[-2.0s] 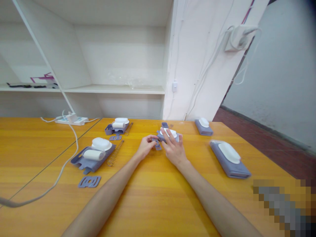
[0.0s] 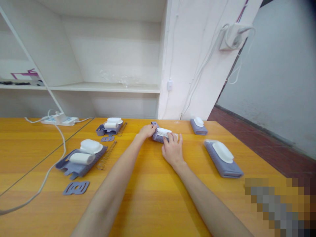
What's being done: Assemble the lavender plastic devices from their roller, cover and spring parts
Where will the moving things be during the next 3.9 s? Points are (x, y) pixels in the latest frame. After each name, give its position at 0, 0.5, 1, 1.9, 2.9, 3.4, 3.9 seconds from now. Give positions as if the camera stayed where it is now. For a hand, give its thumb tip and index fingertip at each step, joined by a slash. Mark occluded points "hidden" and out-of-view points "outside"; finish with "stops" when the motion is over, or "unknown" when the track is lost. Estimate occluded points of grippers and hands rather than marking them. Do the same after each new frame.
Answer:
lavender end cap: (155, 124) (152, 125) (145, 135) (156, 147) stops
flat lavender slotted plate: hidden hidden hidden (172, 123) (171, 127) (166, 130) (163, 131)
thin wire spring: hidden hidden hidden (168, 134) (166, 137) (163, 138) hidden
left hand: (157, 127)/(155, 130) (155, 127)/(155, 128) (142, 139)/(142, 137) (157, 152)/(156, 144) (158, 157)/(157, 144) (158, 156)/(159, 145) (158, 155)/(159, 146)
right hand: (164, 145)/(164, 137) (164, 145)/(164, 138) (165, 145)/(163, 136) (164, 140)/(176, 129) (162, 140)/(164, 136) (160, 141)/(163, 138) (157, 143)/(161, 140)

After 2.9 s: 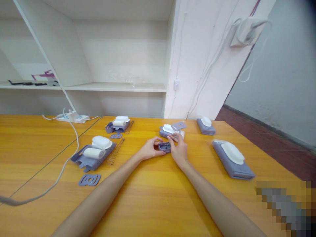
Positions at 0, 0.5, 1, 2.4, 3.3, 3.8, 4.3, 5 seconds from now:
lavender end cap: (164, 147) (164, 147) (164, 146) (164, 146) (145, 137) (145, 137) (140, 133) (140, 133)
flat lavender slotted plate: (179, 126) (174, 128) (171, 130) (171, 130) (163, 124) (165, 129) (154, 118) (155, 121)
thin wire spring: (173, 135) (170, 136) hidden hidden (155, 130) (156, 134) (147, 126) (149, 127)
left hand: (165, 154)/(164, 142) (166, 154)/(166, 143) (166, 153)/(166, 144) (165, 153)/(166, 144) (142, 129)/(146, 132) (149, 133)/(147, 132) (140, 129)/(140, 129) (141, 129)/(138, 129)
right hand: (170, 138)/(171, 135) (168, 139)/(170, 137) (165, 141)/(169, 139) (165, 141)/(168, 140) (175, 137)/(178, 132) (173, 141)/(181, 133) (172, 141)/(180, 134) (171, 143)/(175, 134)

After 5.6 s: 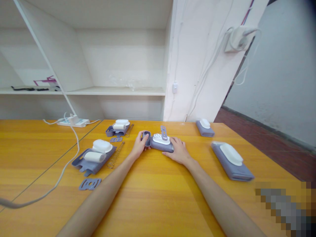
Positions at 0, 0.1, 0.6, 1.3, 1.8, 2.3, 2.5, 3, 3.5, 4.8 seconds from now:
lavender device body with white oval top: (162, 142) (162, 142) (162, 143) (171, 138) (169, 138) (169, 139) (167, 141) (163, 143) stops
lavender end cap: (147, 138) (147, 139) (148, 139) (133, 135) (135, 135) (136, 135) (138, 135) (146, 139) (146, 138) (151, 139)
flat lavender slotted plate: (164, 133) (164, 136) (164, 138) (150, 121) (156, 129) (157, 131) hidden hidden hidden hidden
thin wire spring: (156, 137) (157, 138) (157, 139) (143, 128) (148, 133) (149, 133) (149, 136) hidden hidden hidden
left hand: (149, 135)/(148, 133) (149, 135)/(149, 133) (149, 135)/(149, 133) (136, 131)/(130, 132) (140, 133)/(133, 131) (140, 133)/(135, 130) (142, 134)/(138, 130) (150, 137)/(150, 133) (150, 134)/(148, 131) (161, 151)/(150, 130)
right hand: (164, 152)/(167, 139) (164, 153)/(168, 140) (162, 151)/(169, 135) (172, 145)/(177, 133) (170, 145)/(176, 133) (171, 145)/(174, 132) (170, 147)/(172, 133) (166, 150)/(167, 136) stops

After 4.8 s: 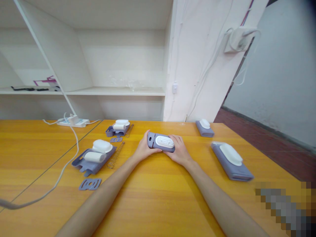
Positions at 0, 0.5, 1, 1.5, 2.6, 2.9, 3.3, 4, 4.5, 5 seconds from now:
left hand: (161, 151)/(150, 130) (160, 150)/(150, 131) (159, 152)/(149, 130) (160, 153)/(152, 134) (160, 155)/(156, 135) stops

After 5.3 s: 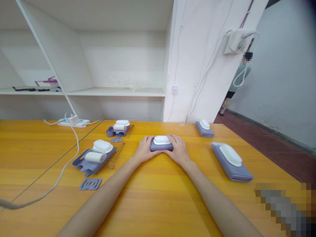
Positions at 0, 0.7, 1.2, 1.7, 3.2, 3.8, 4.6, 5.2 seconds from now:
lavender device body with white oval top: (161, 144) (162, 143) (162, 143) (162, 144) (162, 144) (163, 142) (164, 135) (165, 130)
left hand: (161, 152)/(156, 137) (161, 150)/(155, 136) (161, 150)/(155, 136) (163, 153)/(158, 139) (161, 156)/(159, 138) (161, 151)/(156, 147) (161, 152)/(160, 148) (161, 152)/(159, 147)
right hand: (164, 150)/(167, 136) (164, 150)/(169, 137) (164, 149)/(170, 133) (165, 150)/(169, 134) (171, 141)/(166, 136) (175, 139)/(175, 136) (169, 145)/(169, 146) (168, 145)/(169, 138)

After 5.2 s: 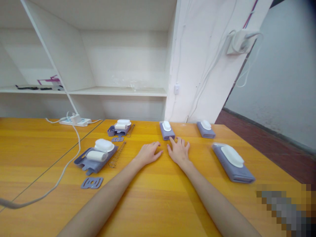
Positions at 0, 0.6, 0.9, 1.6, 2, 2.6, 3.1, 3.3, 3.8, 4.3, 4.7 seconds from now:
left hand: (162, 152)/(161, 147) (162, 152)/(161, 146) (162, 152)/(161, 146) (166, 158)/(160, 151) (163, 152)/(160, 150) (162, 153)/(159, 152) (155, 164)/(153, 163) (144, 156)/(141, 155) (120, 142)/(108, 140) (118, 145)/(105, 142) (119, 146)/(105, 140)
right hand: (169, 145)/(171, 138) (165, 141)/(166, 134) (165, 140)/(167, 134) (168, 155)/(167, 147) (168, 158)/(167, 150) stops

